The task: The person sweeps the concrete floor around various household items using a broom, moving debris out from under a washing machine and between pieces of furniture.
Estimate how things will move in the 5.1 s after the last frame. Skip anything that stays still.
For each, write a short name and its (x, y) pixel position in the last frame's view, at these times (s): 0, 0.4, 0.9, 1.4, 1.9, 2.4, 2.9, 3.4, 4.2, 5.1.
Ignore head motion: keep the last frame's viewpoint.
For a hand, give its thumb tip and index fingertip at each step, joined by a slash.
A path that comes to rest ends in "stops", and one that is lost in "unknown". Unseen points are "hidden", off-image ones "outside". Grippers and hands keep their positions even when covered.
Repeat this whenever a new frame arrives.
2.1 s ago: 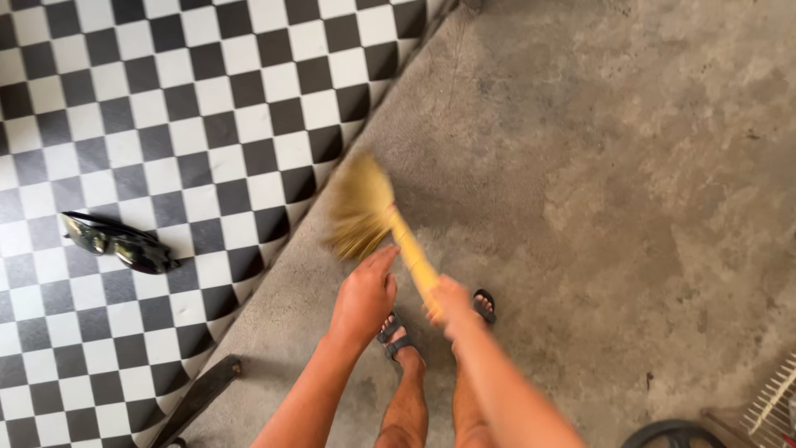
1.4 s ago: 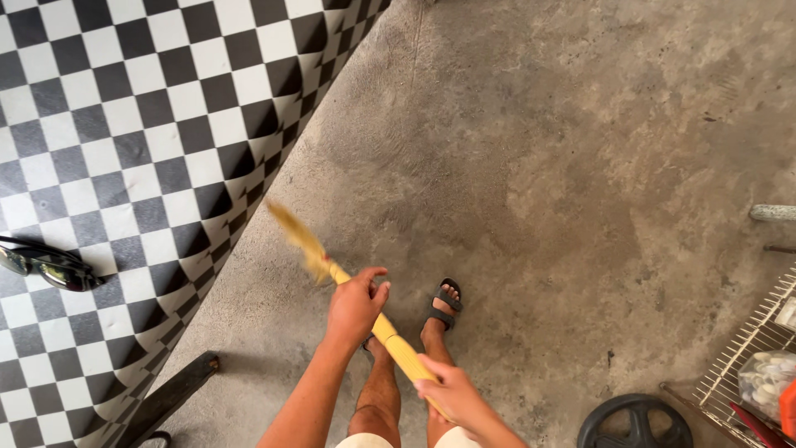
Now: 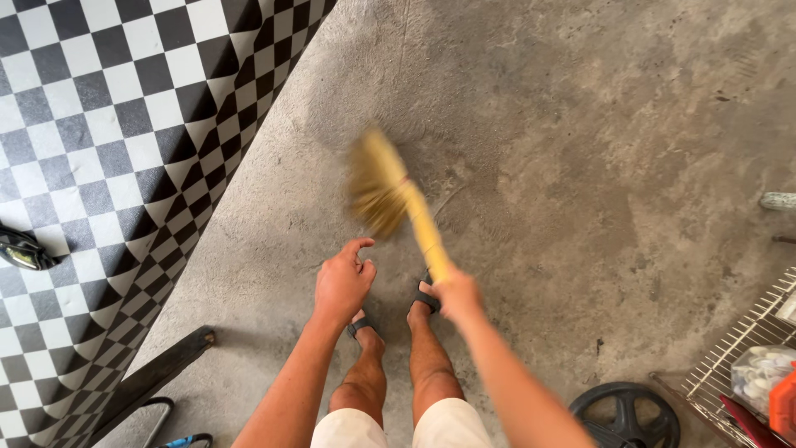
yellow straw broom: (412, 202) (484, 133) (358, 235) (451, 130) (294, 238) (397, 123) (351, 144) (343, 117) (346, 182) (365, 134)
left hand: (369, 264)/(369, 245) (381, 264)/(382, 243) (363, 255)/(363, 228) (331, 225)/(329, 200) (253, 122)/(240, 89) (233, 87)/(228, 62) (272, 111)/(269, 83) (302, 123)/(298, 96) (360, 89)/(354, 63) (362, 79)/(355, 52)
right hand: (439, 285)/(439, 274) (509, 256)/(525, 228) (393, 308)/(398, 288) (461, 226)/(473, 210) (317, 288)/(323, 267) (412, 206)/(429, 194) (390, 266)/(409, 240) (360, 189)/(362, 183) (377, 235)/(376, 215) (408, 214)/(410, 187)

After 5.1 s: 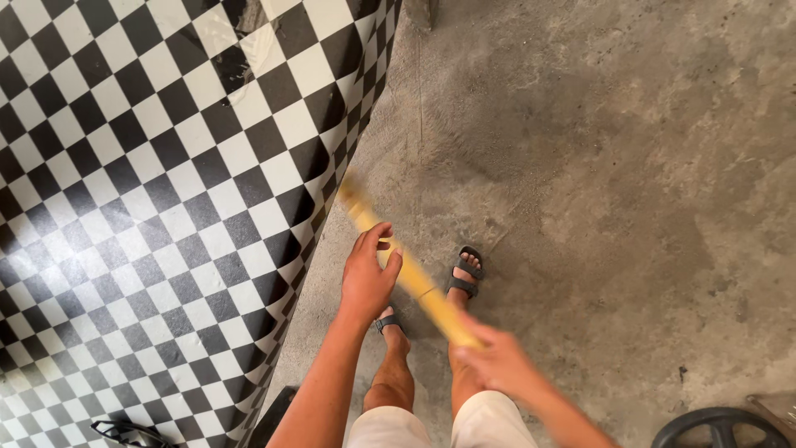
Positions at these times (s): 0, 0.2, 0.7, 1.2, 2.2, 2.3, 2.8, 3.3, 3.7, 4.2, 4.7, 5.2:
yellow straw broom: (408, 271) (340, 251) (459, 121) (362, 208) (329, 233) (370, 208) (476, 108) (448, 161) (574, 112) (613, 285) (516, 418) (576, 224)
left hand: (399, 255)/(388, 226) (398, 249)/(388, 221) (389, 248)/(377, 220) (386, 230)/(375, 202) (414, 209)/(397, 176) (416, 200)/(400, 165) (433, 175)/(421, 135) (434, 139)/(423, 82) (456, 173)/(452, 123) (499, 212)/(511, 166) (517, 236)/(533, 193) (520, 239)/(538, 197)
right hand: (463, 356)/(460, 316) (397, 325)/(393, 305) (494, 243)/(504, 212) (391, 262)/(387, 252) (374, 272)/(374, 273) (387, 229)/(384, 238) (472, 227)/(490, 199) (457, 252)/(459, 236) (535, 244)/(558, 226) (516, 408)/(549, 403) (472, 433)/(473, 439) (529, 280)/(528, 275)

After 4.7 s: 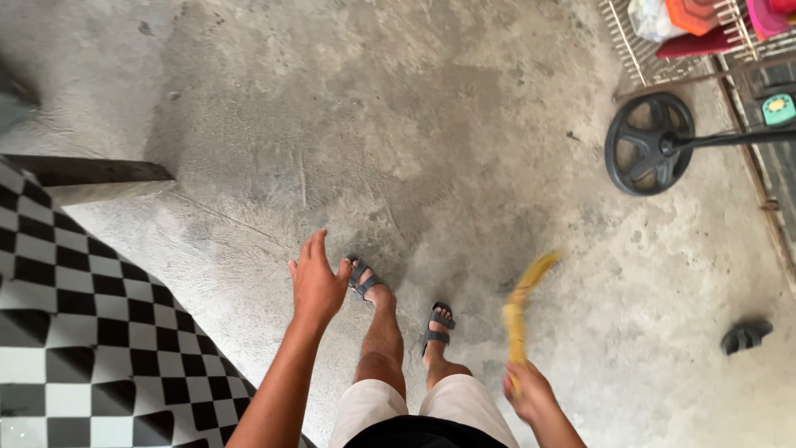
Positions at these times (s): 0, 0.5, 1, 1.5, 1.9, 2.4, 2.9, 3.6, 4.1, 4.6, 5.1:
yellow straw broom: (515, 315) (380, 191) (552, 283) (450, 202) (515, 198) (426, 233) (492, 184) (463, 118) (631, 177) (626, 169) (522, 13)
left hand: (346, 262)/(320, 230) (349, 262)/(325, 229) (402, 259)/(396, 235) (420, 260)/(415, 239) (393, 229)/(390, 214) (356, 235)/(350, 222) (372, 230)/(366, 212) (442, 186)/(435, 171) (536, 139)/(528, 124) (560, 100)/(555, 89) (530, 42)/(527, 30)
right hand: (507, 360)/(513, 361) (403, 252)/(402, 247) (554, 382)/(565, 365) (459, 252)/(457, 240) (538, 312)/(542, 287) (436, 270)/(437, 269) (537, 300)/(535, 276) (482, 168)/(474, 160) (666, 281)/(654, 263) (615, 209)/(611, 204) (562, 115)/(549, 107)

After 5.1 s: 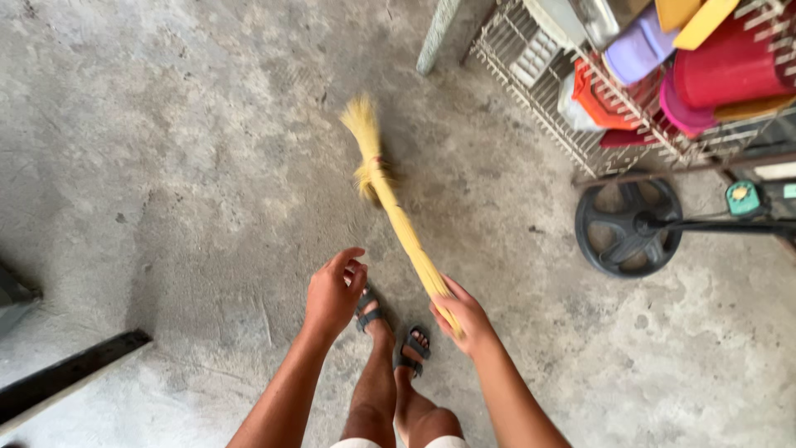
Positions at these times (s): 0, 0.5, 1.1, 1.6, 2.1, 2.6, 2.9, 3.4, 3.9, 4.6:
yellow straw broom: (388, 202) (548, 240) (465, 134) (558, 173) (516, 144) (545, 191) (506, 129) (511, 126) (409, 116) (389, 31)
left hand: (361, 270)/(361, 253) (378, 229)/(376, 212) (432, 202)/(428, 188) (446, 184)/(440, 170) (446, 193)/(441, 179) (434, 193)/(431, 179) (403, 204)/(400, 191) (416, 189)/(411, 174) (426, 175)/(416, 156) (360, 144)/(350, 127)
right hand: (438, 297)/(437, 277) (524, 281)/(530, 280) (481, 219)/(489, 196) (518, 209)/(535, 198) (474, 215)/(500, 195) (488, 250)/(510, 242) (455, 183)/(480, 170) (511, 221)/(523, 198) (472, 187)/(465, 168) (412, 70)/(417, 73)

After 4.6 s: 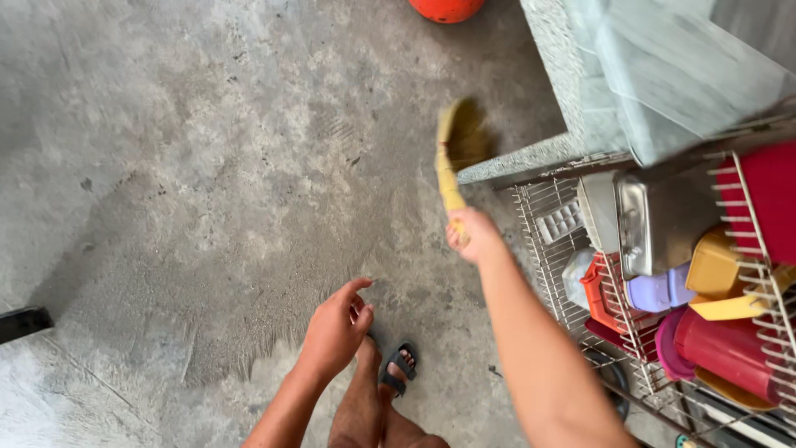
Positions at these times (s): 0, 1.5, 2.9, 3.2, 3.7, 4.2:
yellow straw broom: (445, 168) (367, 139) (503, 84) (365, 86) (462, 128) (332, 135)
left hand: (370, 310)/(368, 283) (310, 242)/(305, 218) (352, 129)/(337, 112) (333, 158)/(315, 142) (304, 229)/(288, 211) (273, 334)/(248, 309)
right hand: (450, 213)/(453, 216) (406, 195)/(405, 192) (517, 145)/(517, 143) (409, 102)/(407, 117) (515, 174)/(509, 170) (421, 159)/(418, 173)

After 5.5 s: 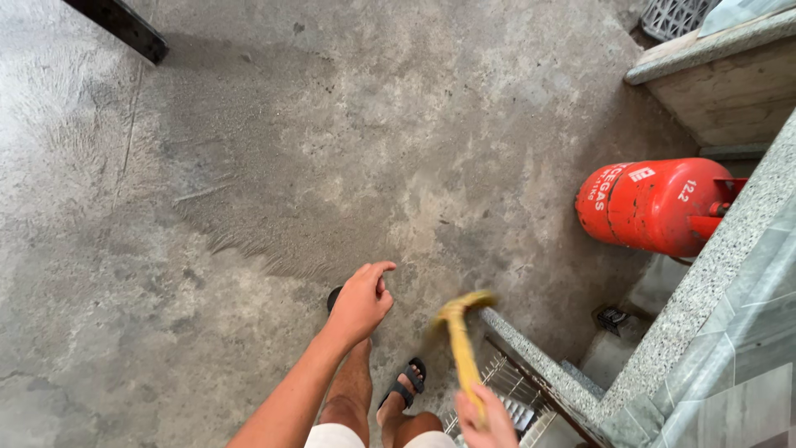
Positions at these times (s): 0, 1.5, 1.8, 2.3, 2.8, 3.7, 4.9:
yellow straw broom: (458, 333) (426, 222) (461, 201) (413, 331) (483, 214) (364, 213) (305, 222)
left hand: (384, 293)/(393, 267) (383, 313)/(375, 285) (394, 317)/(385, 287) (395, 324)/(385, 295) (385, 324)/(370, 310) (294, 374)/(281, 362) (254, 364)/(236, 343)
right hand: (473, 382)/(464, 381) (483, 292)/(477, 267) (537, 295)/(529, 253) (476, 379)/(465, 344) (582, 295)/(567, 260) (423, 265)/(421, 254) (365, 275)/(362, 259)

